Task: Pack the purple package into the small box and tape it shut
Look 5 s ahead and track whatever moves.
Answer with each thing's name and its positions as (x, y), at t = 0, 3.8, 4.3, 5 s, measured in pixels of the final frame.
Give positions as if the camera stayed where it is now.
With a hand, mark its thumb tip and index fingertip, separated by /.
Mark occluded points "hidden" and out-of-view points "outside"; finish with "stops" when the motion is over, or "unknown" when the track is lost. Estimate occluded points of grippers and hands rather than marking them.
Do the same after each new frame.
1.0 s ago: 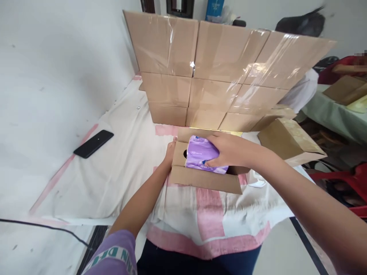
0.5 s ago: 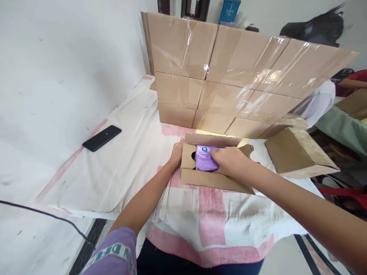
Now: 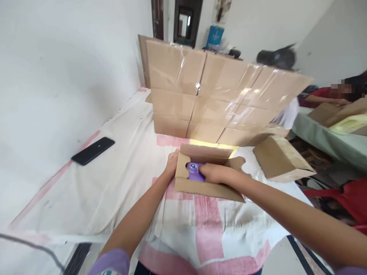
small cardboard box: (208, 176) (208, 158) (205, 158) (200, 159)
left hand: (181, 150)/(179, 160) (191, 167)/(181, 155) (190, 166)/(183, 155) (190, 164)/(188, 154)

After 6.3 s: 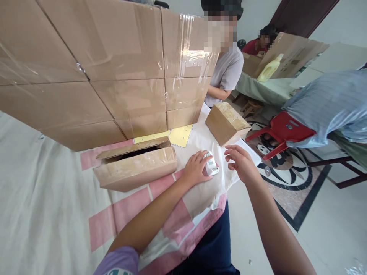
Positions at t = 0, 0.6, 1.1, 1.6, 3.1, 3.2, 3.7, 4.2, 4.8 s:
left hand: (211, 178)/(213, 158) (212, 178)/(211, 154) (211, 178)/(211, 155) (211, 179)/(213, 158) (212, 177)/(220, 170) (211, 176)/(221, 172) (211, 176)/(220, 174) (213, 176)/(219, 176) (213, 175)/(222, 174)
right hand: (226, 150)/(225, 149) (210, 160)/(216, 166) (209, 166)/(218, 169) (213, 165)/(217, 171) (216, 173)/(220, 178) (215, 172)/(219, 178) (216, 172)/(219, 180) (217, 171)/(217, 179) (217, 173)/(217, 182)

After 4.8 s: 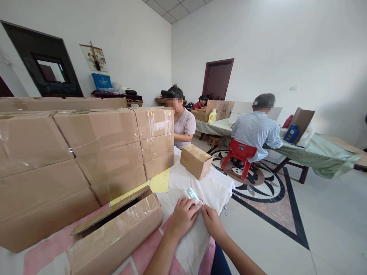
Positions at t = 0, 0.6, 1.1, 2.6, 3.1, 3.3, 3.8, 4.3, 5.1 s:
right hand: (200, 205)/(204, 216) (201, 206)/(202, 217) (201, 208)/(200, 216) (202, 209)/(197, 213) (203, 210)/(197, 212) (204, 209)/(197, 210) (206, 207)/(201, 216) (204, 204)/(202, 215) (208, 208)/(206, 219)

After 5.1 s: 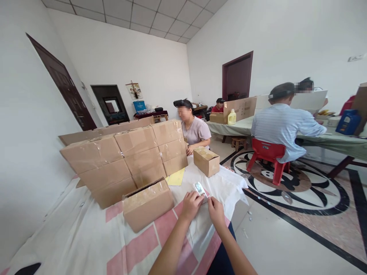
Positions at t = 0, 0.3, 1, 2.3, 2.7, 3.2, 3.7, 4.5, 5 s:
piece of clear tape: hidden hidden hidden (168, 219) (126, 197) (126, 199) (127, 199) (129, 196) hidden
left hand: (203, 198)/(205, 197) (204, 198)/(204, 199) (198, 200)/(200, 193) (166, 220)/(169, 222) (123, 198)/(126, 200) (128, 194)/(128, 200) (130, 197)/(131, 199) (130, 197)/(127, 195) (131, 218)/(129, 204)
right hand: (209, 197)/(208, 207) (206, 194)/(204, 206) (203, 197)/(204, 204) (170, 224)/(171, 229) (151, 189)/(148, 182) (152, 191)/(149, 186) (152, 191)/(149, 186) (153, 191)/(150, 187) (153, 193)/(152, 184)

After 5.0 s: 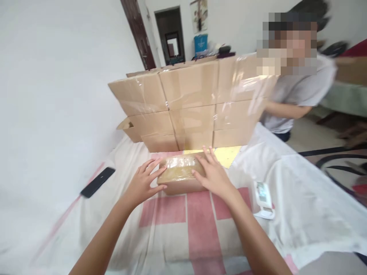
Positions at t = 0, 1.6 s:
small cardboard box: (182, 173) (316, 142)
left hand: (165, 185)/(166, 168) (176, 186)/(177, 188)
right hand: (193, 171)/(195, 157) (307, 157)/(358, 150)

